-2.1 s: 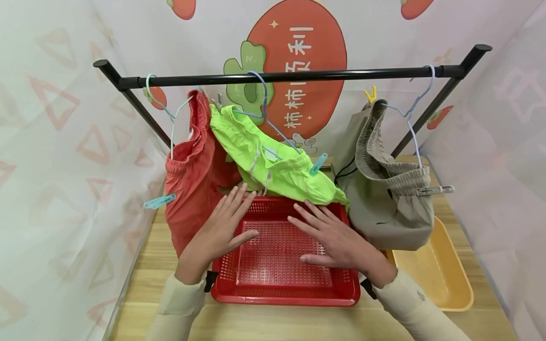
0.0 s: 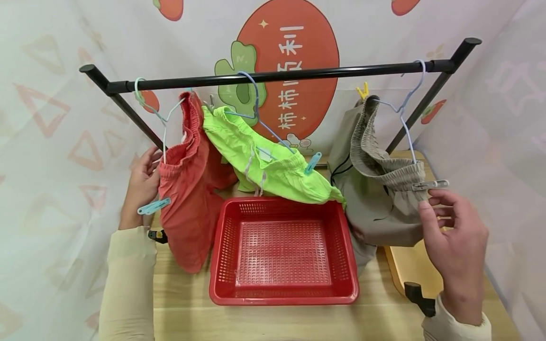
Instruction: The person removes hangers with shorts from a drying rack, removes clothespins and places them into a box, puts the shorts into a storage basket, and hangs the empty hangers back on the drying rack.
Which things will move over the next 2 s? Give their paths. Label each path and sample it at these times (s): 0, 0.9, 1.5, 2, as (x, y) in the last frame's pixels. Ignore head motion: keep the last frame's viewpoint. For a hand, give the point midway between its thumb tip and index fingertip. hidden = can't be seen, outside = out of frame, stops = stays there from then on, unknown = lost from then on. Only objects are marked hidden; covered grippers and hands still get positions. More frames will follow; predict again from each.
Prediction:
right hand: (431, 198) (421, 205) (428, 203) (431, 201)

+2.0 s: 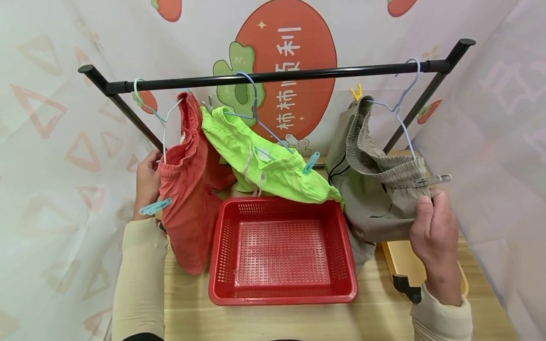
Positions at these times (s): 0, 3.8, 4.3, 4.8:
gray shorts: (377, 183) hidden hidden (334, 242)
light blue wire hanger: (395, 111) hidden hidden (320, 199)
yellow clothespin: (357, 93) hidden hidden (231, 228)
gray clothespin: (433, 180) hidden hidden (425, 212)

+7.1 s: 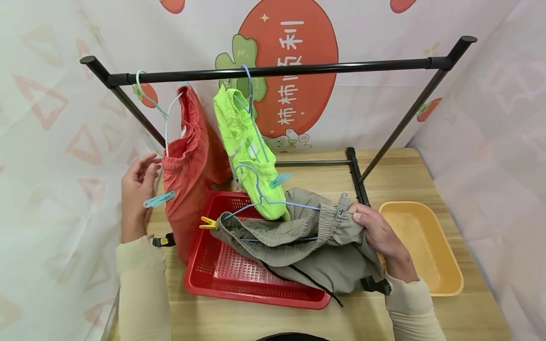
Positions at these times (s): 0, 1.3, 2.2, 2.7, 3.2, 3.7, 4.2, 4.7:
gray shorts: (307, 242) (304, 251) stops
light blue wire hanger: (262, 201) (268, 209) stops
yellow clothespin: (209, 224) (208, 229) (212, 232) (213, 230) (212, 228) (209, 227) (218, 226) (214, 234)
gray clothespin: (342, 207) (348, 219) (353, 219) (353, 220) (354, 219) (353, 221) stops
left hand: (152, 158) (209, 228) (210, 232) (209, 232) (207, 229) (201, 229) (212, 229) (213, 233)
right hand: (354, 221) (359, 233) (364, 236) (364, 235) (365, 235) (364, 237) stops

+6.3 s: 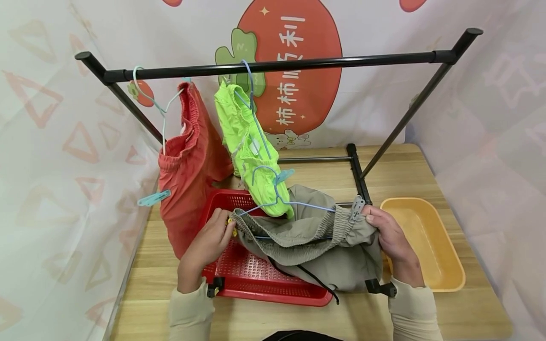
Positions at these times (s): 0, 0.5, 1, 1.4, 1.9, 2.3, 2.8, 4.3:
light blue wire hanger: (278, 202) (279, 204) (282, 207) (285, 210) (286, 211) (286, 210) (284, 217) (288, 216)
gray clothespin: (357, 208) (358, 210) (361, 208) (364, 210) (369, 209) (374, 206) (386, 204) (393, 242)
right hand: (368, 224) (360, 213) (363, 207) (369, 207) (374, 202) (382, 199) (395, 197) (410, 221)

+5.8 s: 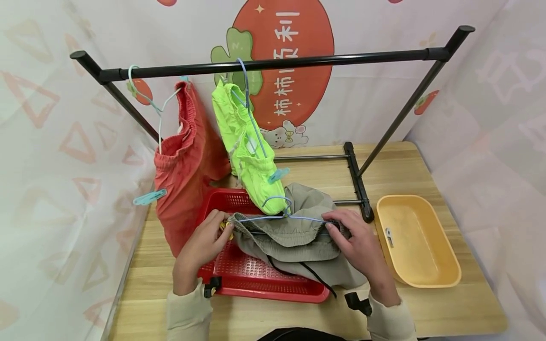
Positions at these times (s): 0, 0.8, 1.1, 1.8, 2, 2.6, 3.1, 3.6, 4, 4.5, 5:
yellow clothespin: (225, 227) (227, 231) (233, 228) (280, 231) (287, 227) (301, 225) (301, 225) (303, 226) (305, 224) (308, 223) (310, 222)
left hand: (232, 227) (233, 227) (237, 222) (274, 233) (282, 228) (294, 226) (296, 227) (297, 228) (296, 226) (255, 220) (244, 220)
right hand: (327, 223) (325, 224) (328, 223) (323, 225) (322, 226) (317, 227) (316, 228) (317, 229) (317, 227) (322, 227) (324, 226)

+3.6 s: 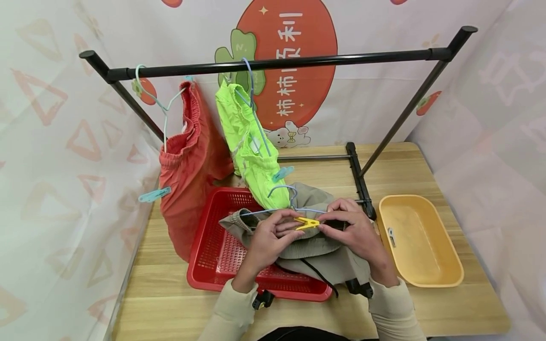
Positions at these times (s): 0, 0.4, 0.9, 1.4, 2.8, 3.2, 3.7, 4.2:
yellow clothespin: (307, 224) (309, 221) (312, 221) (314, 219) (359, 210) (389, 205) (412, 226) (421, 224)
left hand: (301, 226) (300, 224) (259, 218) (248, 219) (254, 225) stops
right hand: (320, 227) (321, 226) (325, 225) (327, 224) (374, 213) (404, 211) (415, 217) (375, 212)

